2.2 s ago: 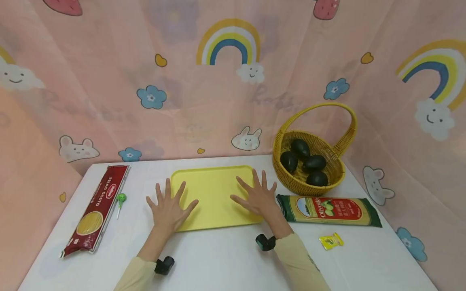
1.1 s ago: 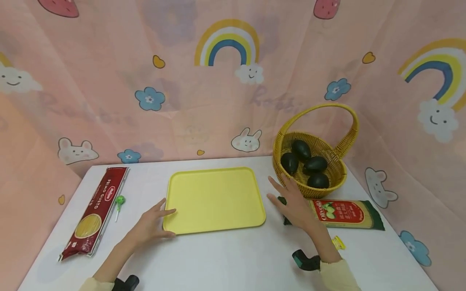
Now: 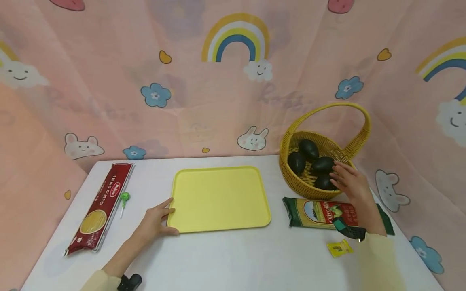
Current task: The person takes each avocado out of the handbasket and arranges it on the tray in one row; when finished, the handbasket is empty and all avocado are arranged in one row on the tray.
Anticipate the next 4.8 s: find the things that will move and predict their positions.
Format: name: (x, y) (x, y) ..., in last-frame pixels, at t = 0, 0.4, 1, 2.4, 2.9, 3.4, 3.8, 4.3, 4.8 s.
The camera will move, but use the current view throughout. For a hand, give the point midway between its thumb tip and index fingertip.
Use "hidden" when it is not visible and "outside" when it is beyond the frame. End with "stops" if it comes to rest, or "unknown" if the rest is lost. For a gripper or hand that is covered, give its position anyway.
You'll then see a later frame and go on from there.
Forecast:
right hand: (340, 163) (340, 158) (307, 152) (303, 151) (303, 153) (304, 153) (306, 155) (309, 156) (309, 156)

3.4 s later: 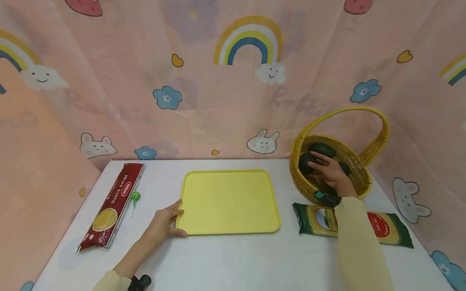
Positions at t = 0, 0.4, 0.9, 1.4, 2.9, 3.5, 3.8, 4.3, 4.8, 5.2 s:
dark green avocado: (307, 164) (308, 165) (309, 167) (310, 167) (285, 179) (264, 182) (253, 182) (228, 179) (210, 177) (198, 177)
right hand: (316, 157) (317, 159) (321, 160) (321, 161) (298, 176) (275, 178) (264, 177) (239, 175) (221, 173) (208, 172)

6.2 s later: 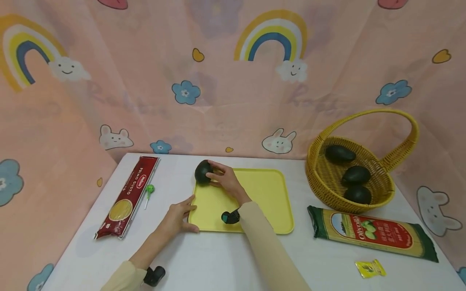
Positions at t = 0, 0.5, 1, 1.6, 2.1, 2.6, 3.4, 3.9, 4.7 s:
right hand: (214, 167) (216, 169) (216, 168) (218, 169) (226, 168) (242, 165) (276, 169) (304, 172) (344, 173)

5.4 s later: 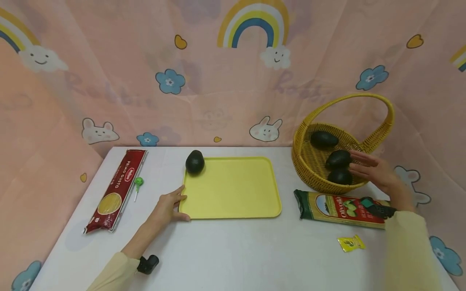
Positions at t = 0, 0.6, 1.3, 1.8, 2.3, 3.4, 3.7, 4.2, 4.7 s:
dark green avocado: (340, 177) (340, 177) (330, 173) (329, 173) (321, 171) (317, 160) (319, 158) (313, 162) (312, 160)
right hand: (355, 158) (353, 163) (332, 150) (338, 163) (330, 169) (329, 154) (331, 153) (321, 157) (322, 156)

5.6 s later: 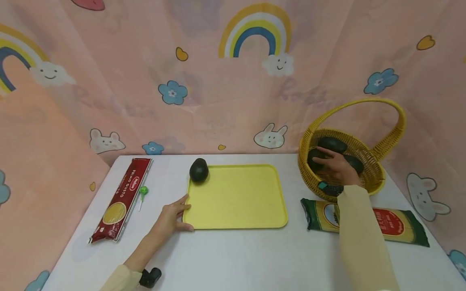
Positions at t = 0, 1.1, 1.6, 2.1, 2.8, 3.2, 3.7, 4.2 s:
dark green avocado: (316, 160) (326, 164) (328, 164) (329, 162) (317, 167) (301, 169) (279, 171) (259, 171)
right hand: (321, 152) (334, 158) (337, 158) (340, 157) (327, 161) (310, 165) (287, 167) (268, 168)

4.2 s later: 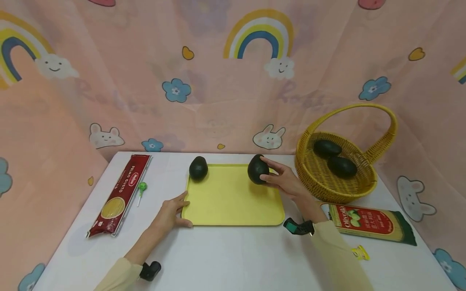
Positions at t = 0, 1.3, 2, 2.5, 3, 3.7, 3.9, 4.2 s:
dark green avocado: (258, 170) (224, 169) (216, 168) stops
right hand: (267, 167) (231, 165) (223, 164) (225, 165) (225, 164) (227, 164) (230, 164) (236, 163)

